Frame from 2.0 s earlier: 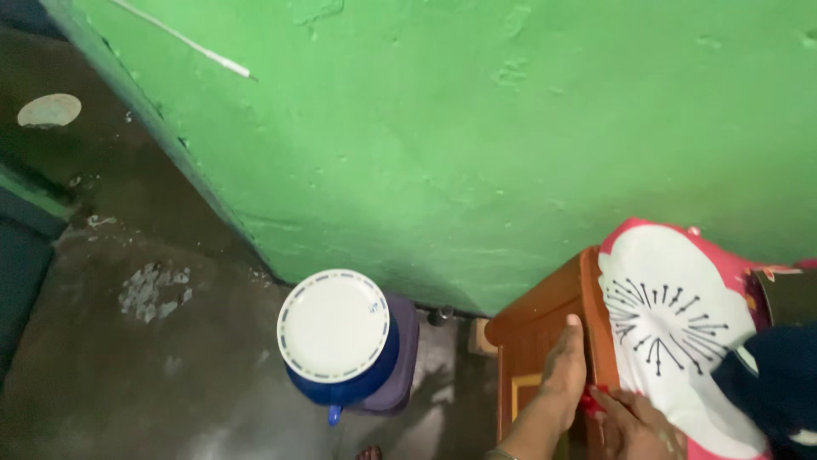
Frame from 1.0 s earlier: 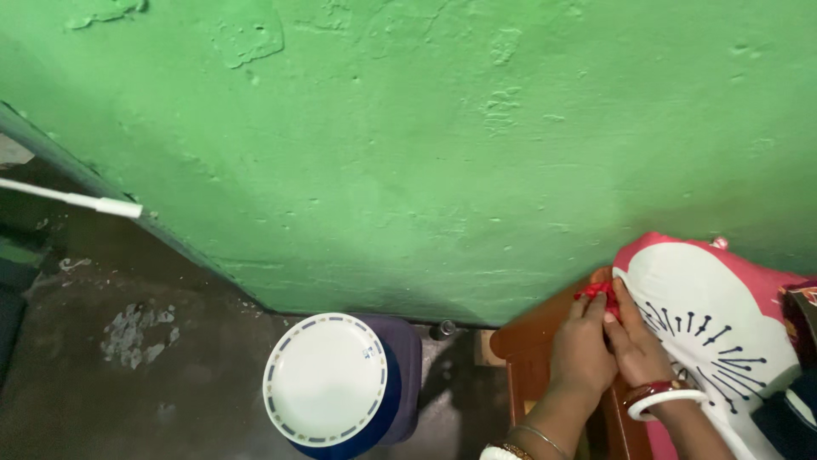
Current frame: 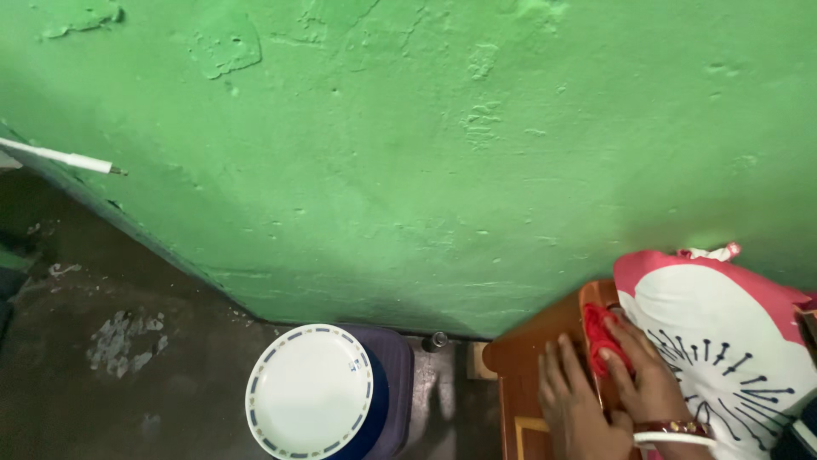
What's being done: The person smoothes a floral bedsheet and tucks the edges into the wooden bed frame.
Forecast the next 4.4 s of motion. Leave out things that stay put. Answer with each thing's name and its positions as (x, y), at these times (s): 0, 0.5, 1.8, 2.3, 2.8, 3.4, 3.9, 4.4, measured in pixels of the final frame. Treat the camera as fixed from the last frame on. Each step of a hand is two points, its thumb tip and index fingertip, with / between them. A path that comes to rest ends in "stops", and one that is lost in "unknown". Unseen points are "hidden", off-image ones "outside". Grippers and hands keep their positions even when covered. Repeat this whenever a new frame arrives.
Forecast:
red cloth: (603, 337) (584, 308) (587, 379) (579, 377) (581, 368) hidden hidden hidden
left hand: (614, 406)/(568, 337) (610, 407)/(571, 381) (575, 397)/(537, 361) (570, 391)/(529, 357) (558, 397)/(537, 363) (654, 456)/(617, 412) outside/(633, 452) outside
right hand: (610, 353)/(614, 318) (587, 311)/(592, 298) (598, 378)/(586, 361) (592, 386)/(581, 368) (582, 387)/(590, 363) (625, 442)/(641, 429) outside outside

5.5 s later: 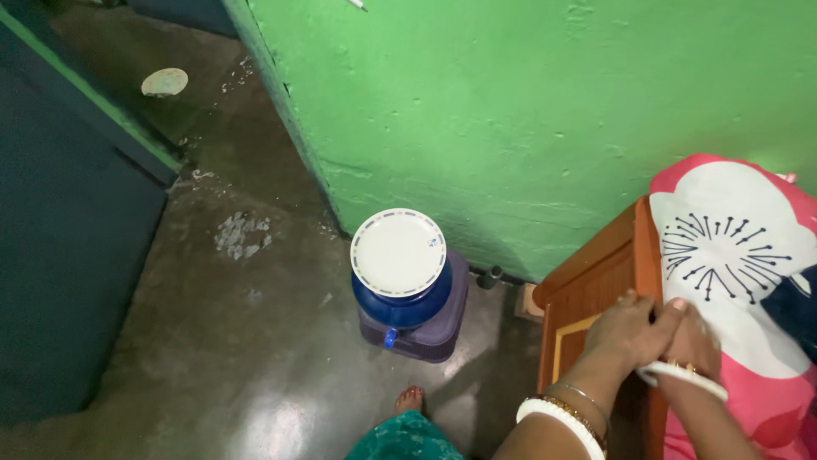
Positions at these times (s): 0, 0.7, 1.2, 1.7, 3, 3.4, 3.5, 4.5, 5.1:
red cloth: hidden (626, 274) hidden hidden hidden hidden (562, 450) outside outside
left hand: (677, 299)/(647, 300) (647, 281)/(623, 278) (648, 281)/(623, 282) (654, 283)/(632, 286) (680, 339)/(651, 318) (650, 379)/(633, 324) (643, 411)/(661, 345) outside outside
right hand: (642, 318)/(652, 318) (638, 283)/(645, 288) (632, 321)/(641, 324) (629, 366)/(640, 352) (614, 379)/(626, 375) (583, 415)/(605, 401) (563, 455)/(591, 447) outside outside

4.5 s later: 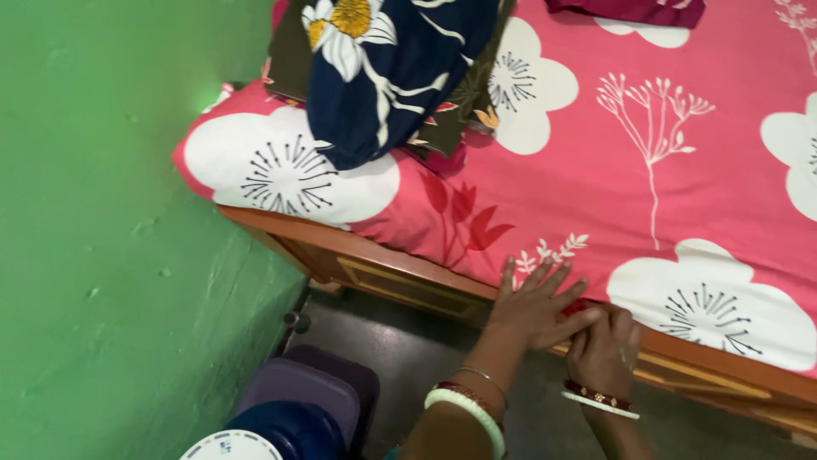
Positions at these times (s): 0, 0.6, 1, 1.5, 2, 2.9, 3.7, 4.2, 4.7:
red cloth: (581, 309) (698, 343) (777, 366) (814, 361) (767, 360) outside outside outside outside
left hand: (598, 322)/(582, 280) (642, 352)/(688, 315) (619, 346)/(691, 303) (688, 373)/(755, 321) (684, 370)/(751, 316) (816, 347)/outside outside outside outside
right hand: (584, 326)/(591, 309) (658, 342)/(672, 321) (791, 378)/(794, 365) outside (783, 358)/(795, 358) outside outside outside outside

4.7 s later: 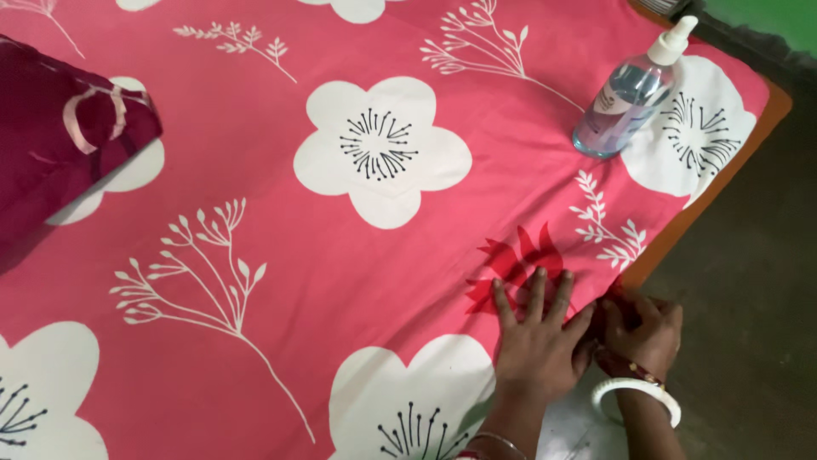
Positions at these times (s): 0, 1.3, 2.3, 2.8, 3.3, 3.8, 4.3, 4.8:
red cloth: (613, 310) (719, 177) (759, 149) (698, 213) (777, 139) (705, 213) (778, 142) (711, 219)
left hand: (587, 349)/(586, 302) (685, 235)/(691, 170) (692, 238)/(698, 172) (686, 238)/(701, 170) (693, 238)/(701, 172) (690, 245)/(702, 174) (693, 239)/(704, 173) (693, 250)/(707, 180)
right hand: (609, 302)/(625, 289) (715, 172)/(724, 163) (755, 145)/(785, 146) (697, 209)/(711, 200) (765, 138)/(774, 141) (699, 210)/(719, 198) (764, 146)/(781, 136) (704, 215)/(724, 206)

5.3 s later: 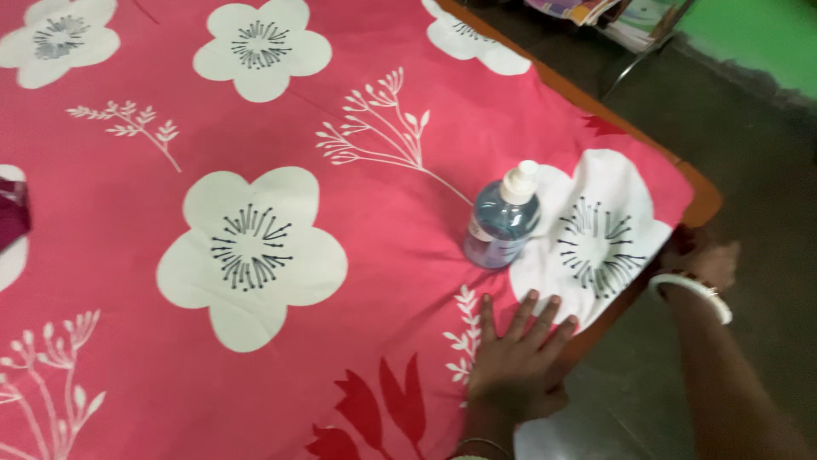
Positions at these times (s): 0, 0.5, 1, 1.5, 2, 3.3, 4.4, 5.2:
red cloth: (683, 240) (607, 295) (635, 269) (665, 241) (695, 180) (678, 154) (653, 115) (641, 122)
left hand: (555, 390)/(570, 321) (576, 375)/(569, 317) (668, 322)/(656, 270) (653, 306)/(639, 254) (647, 295)/(633, 239) (717, 215)/(685, 164) (689, 94)/(650, 75) (668, 96)/(634, 80)
right hand: (676, 242)/(690, 234) (585, 304)/(616, 300) (583, 305)/(628, 279) (652, 231)/(671, 218) (685, 183)/(702, 164) (679, 156)/(681, 152) (649, 120)/(653, 115) (639, 124)/(635, 119)

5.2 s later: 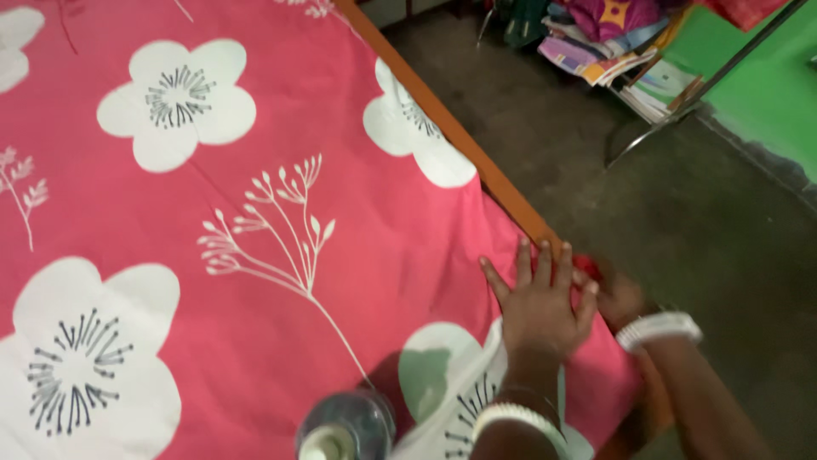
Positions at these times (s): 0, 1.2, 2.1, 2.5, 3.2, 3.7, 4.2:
red cloth: (585, 268) (490, 301) (406, 211) (406, 218) (290, 123) hidden hidden
left hand: (586, 283)/(559, 242) (484, 324)/(459, 268) (472, 337)/(447, 286) (446, 271)/(436, 255) (353, 150)/(314, 138) (348, 148)/(315, 132) (355, 150)/(318, 137)
right hand: (579, 273)/(582, 259) (483, 304)/(480, 285) (405, 222)/(399, 183) (406, 224)/(401, 191) (294, 136)/(267, 106) (331, 152)/(312, 134) (264, 90)/(255, 75)

